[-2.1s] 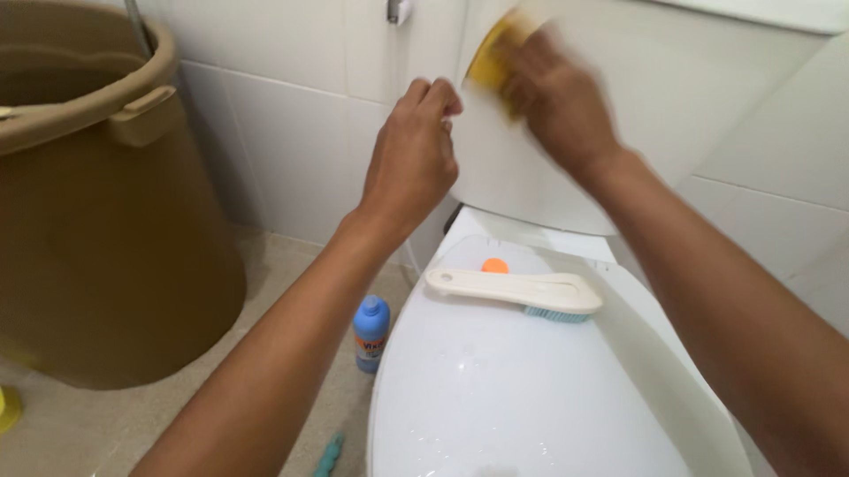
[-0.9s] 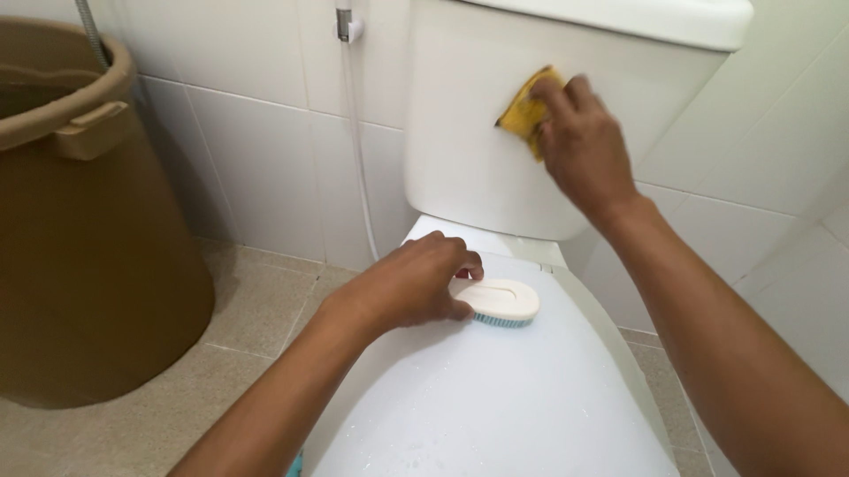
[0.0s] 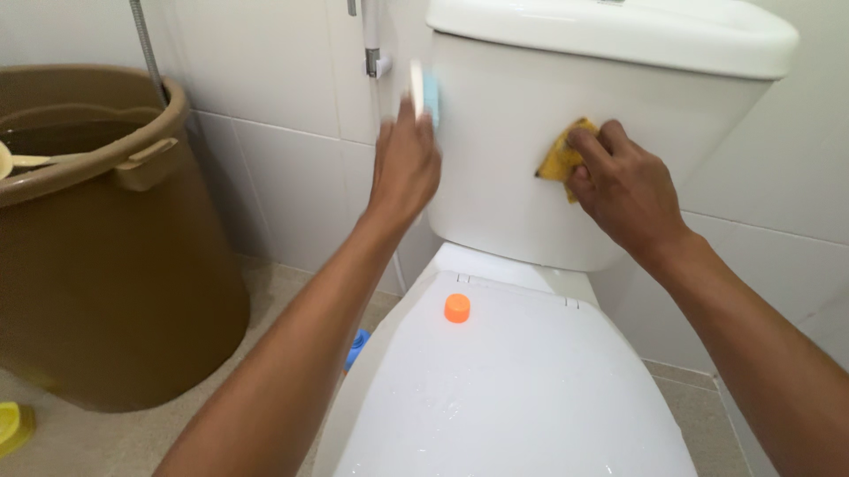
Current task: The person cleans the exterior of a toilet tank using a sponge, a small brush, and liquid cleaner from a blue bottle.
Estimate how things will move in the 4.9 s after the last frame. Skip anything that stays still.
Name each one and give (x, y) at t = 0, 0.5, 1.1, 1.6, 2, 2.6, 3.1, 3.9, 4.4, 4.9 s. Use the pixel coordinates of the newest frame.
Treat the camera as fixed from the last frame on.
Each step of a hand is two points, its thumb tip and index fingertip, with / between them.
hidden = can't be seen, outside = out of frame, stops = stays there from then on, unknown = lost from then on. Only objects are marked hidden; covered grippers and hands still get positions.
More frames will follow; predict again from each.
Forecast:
yellow sponge: (565, 156) (509, 111) (495, 160) (532, 146) (544, 153) (633, 123) (522, 204) (460, 229) (504, 218) (587, 217)
white scrub brush with blue bristles: (422, 113) (412, 110) (425, 135) (438, 96) (416, 96) (423, 107) (431, 112) (436, 146) (459, 136) (528, 107)
left hand: (422, 119)/(410, 101) (415, 110)/(413, 118) (418, 124)/(419, 114) (431, 92)/(438, 101) (415, 95)/(412, 92) (424, 91)/(429, 111) (429, 102)/(434, 114) (433, 139)/(433, 141) (470, 155)/(443, 119) (527, 155)/(534, 95)
right hand: (583, 166)/(576, 140) (527, 144)/(517, 113) (508, 177)/(494, 145) (541, 161)/(534, 133) (554, 168)/(544, 141) (642, 139)/(645, 101) (543, 223)/(516, 191) (483, 237)/(458, 225) (524, 234)/(508, 208) (595, 224)/(592, 192)

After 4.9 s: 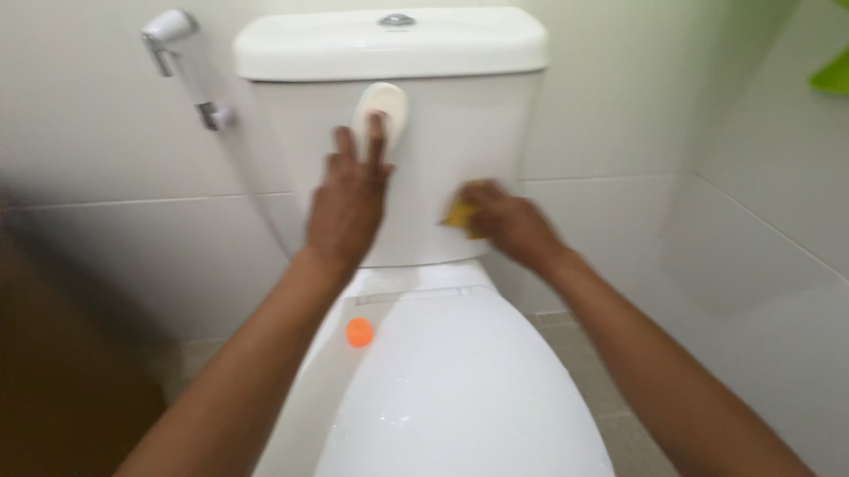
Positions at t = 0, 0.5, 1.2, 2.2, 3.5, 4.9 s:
yellow sponge: (464, 215) (485, 167) (436, 186) (491, 137) (441, 155) (492, 177)
white scrub brush with blue bristles: (377, 133) (387, 139) (396, 166) (370, 179) (379, 172) (389, 179)
left hand: (391, 175)/(376, 122) (369, 185)/(386, 136) (370, 203)/(396, 160) (345, 216)/(368, 171) (374, 205)/(376, 159) (381, 214)/(366, 168)
right hand: (473, 219)/(462, 193) (489, 174)/(490, 146) (447, 191)/(437, 168) (499, 141)/(502, 114) (462, 176)/(451, 135) (502, 180)/(502, 155)

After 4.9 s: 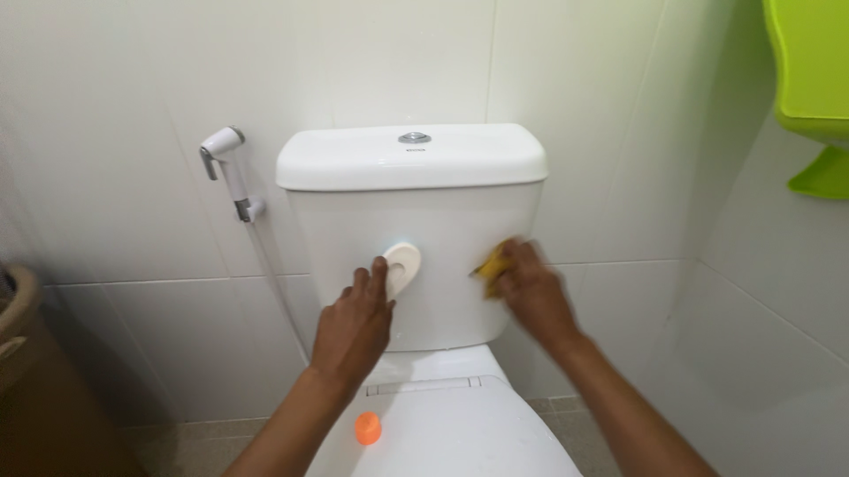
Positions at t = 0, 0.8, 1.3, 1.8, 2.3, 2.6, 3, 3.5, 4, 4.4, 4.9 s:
yellow sponge: (495, 269) (498, 252) (456, 230) (432, 280) (481, 247) (445, 281) (421, 259) (427, 304) (473, 292) (446, 295) (389, 227)
white scrub brush with blue bristles: (397, 273) (393, 271) (394, 269) (398, 262) (390, 263) (392, 265) (386, 267) (363, 270) (387, 288) (362, 289) (300, 291)
left hand: (389, 307)/(376, 264) (387, 300)/(374, 268) (392, 298)/(377, 268) (392, 295)/(376, 253) (387, 298)/(370, 262) (393, 298)/(374, 253) (381, 299)/(365, 261) (374, 304)/(346, 263) (384, 324)/(368, 285) (367, 323)/(340, 281) (312, 320)/(285, 289)
right hand: (505, 272)/(503, 248) (507, 260)/(508, 236) (469, 243)/(469, 216) (455, 289)/(443, 260) (489, 255)/(489, 231) (462, 289)/(454, 261) (443, 279)/(433, 248) (445, 310)/(434, 285) (481, 291)/(472, 273) (455, 296)/(443, 275) (408, 244)/(392, 222)

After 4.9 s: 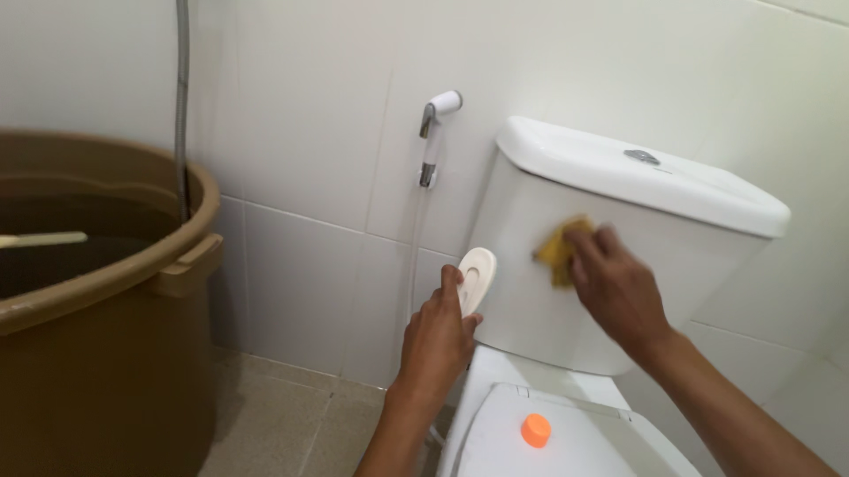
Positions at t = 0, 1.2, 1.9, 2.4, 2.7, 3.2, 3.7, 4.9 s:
yellow sponge: (561, 249) (547, 256) (502, 298) (507, 254) (479, 250) (488, 182) (479, 194) (492, 195)
white scrub brush with blue bristles: (472, 284) (498, 242) (467, 262) (453, 239) (440, 243) (441, 242) (436, 245) (434, 240)
left hand: (478, 316)/(457, 277) (510, 267)/(485, 234) (475, 283)/(448, 244) (441, 256)/(440, 221) (430, 256)/(436, 228) (426, 262)/(433, 231) (429, 257)/(434, 228) (425, 252)/(433, 222)
right hand: (577, 272)/(568, 245) (575, 287)/(557, 246) (531, 323)/(509, 285) (510, 285)/(499, 245) (472, 276)/(475, 237) (494, 217)/(495, 171) (479, 236)/(482, 196) (483, 233)/(490, 196)

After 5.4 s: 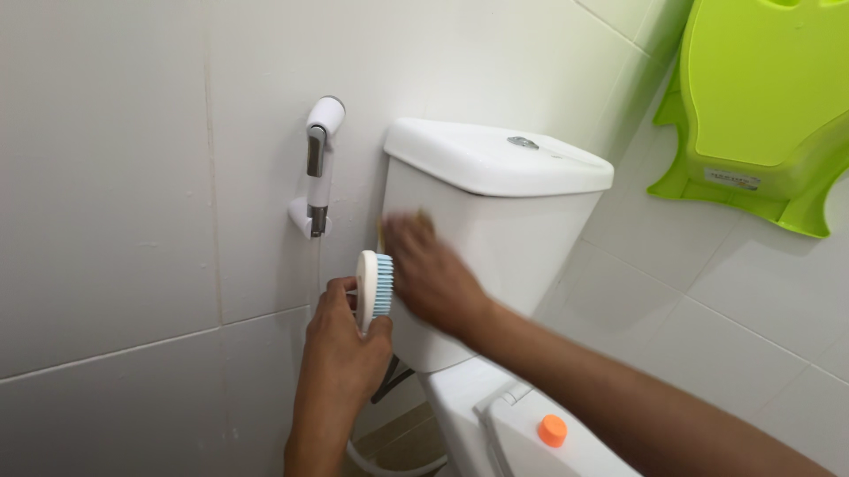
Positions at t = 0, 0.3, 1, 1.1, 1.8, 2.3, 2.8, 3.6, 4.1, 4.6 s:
yellow sponge: (398, 228) (417, 204) (424, 209) (414, 229) (418, 204) (413, 253) (411, 193) (411, 202) (392, 281) (412, 313)
white scrub brush with blue bristles: (373, 299) (372, 302) (384, 297) (377, 298) (357, 306) (366, 302) (366, 306) (360, 316) (341, 336) (348, 342)
left hand: (384, 311)/(358, 283) (385, 317)/(357, 284) (394, 314)/(367, 288) (392, 314)/(362, 286) (375, 326)/(351, 301) (384, 322)/(351, 283) (382, 325)/(354, 284) (373, 322)/(350, 282) (352, 347)/(323, 314) (357, 356)/(334, 316)
right hand: (404, 274)/(400, 241) (423, 258)/(415, 214) (429, 260)/(416, 212) (416, 278)/(404, 227) (413, 259)/(405, 209) (410, 292)/(398, 243) (417, 247)/(408, 197) (420, 260)/(406, 213) (386, 326)/(375, 286) (417, 340)/(404, 319)

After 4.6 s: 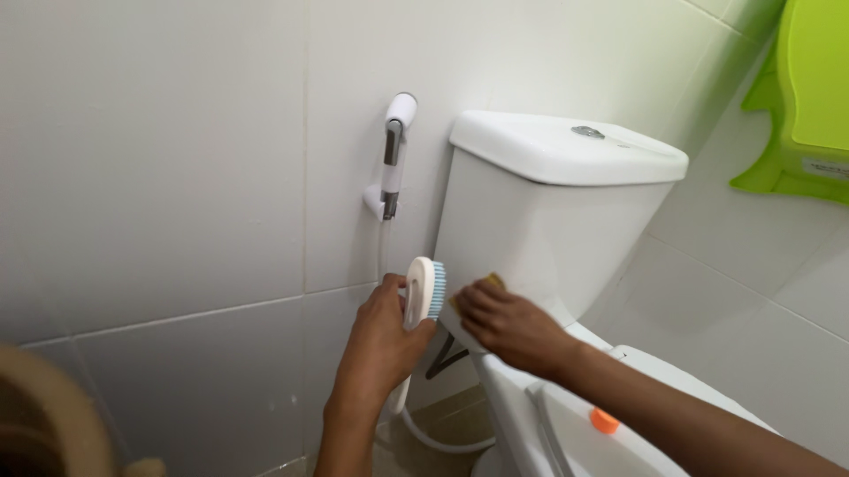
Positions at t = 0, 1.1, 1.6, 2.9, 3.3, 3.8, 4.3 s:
yellow sponge: (476, 293) (437, 466) outside (593, 257) (578, 241) (527, 254) (475, 242)
white scrub brush with blue bristles: (421, 311) outside outside hidden hidden hidden hidden
blue cleaner bottle: hidden outside outside (459, 286) (387, 195) (366, 145) (404, 253)
left hand: (428, 323)/(408, 289) outside outside (480, 301)/(452, 231) (411, 215)/(415, 175) (384, 202)/(396, 143) (435, 280)/(396, 224)
right hand: (479, 317)/(468, 297) (453, 468)/(433, 442) outside (603, 273)/(593, 250) (568, 270)/(566, 239) (533, 298)/(515, 263) (468, 293)/(465, 257)

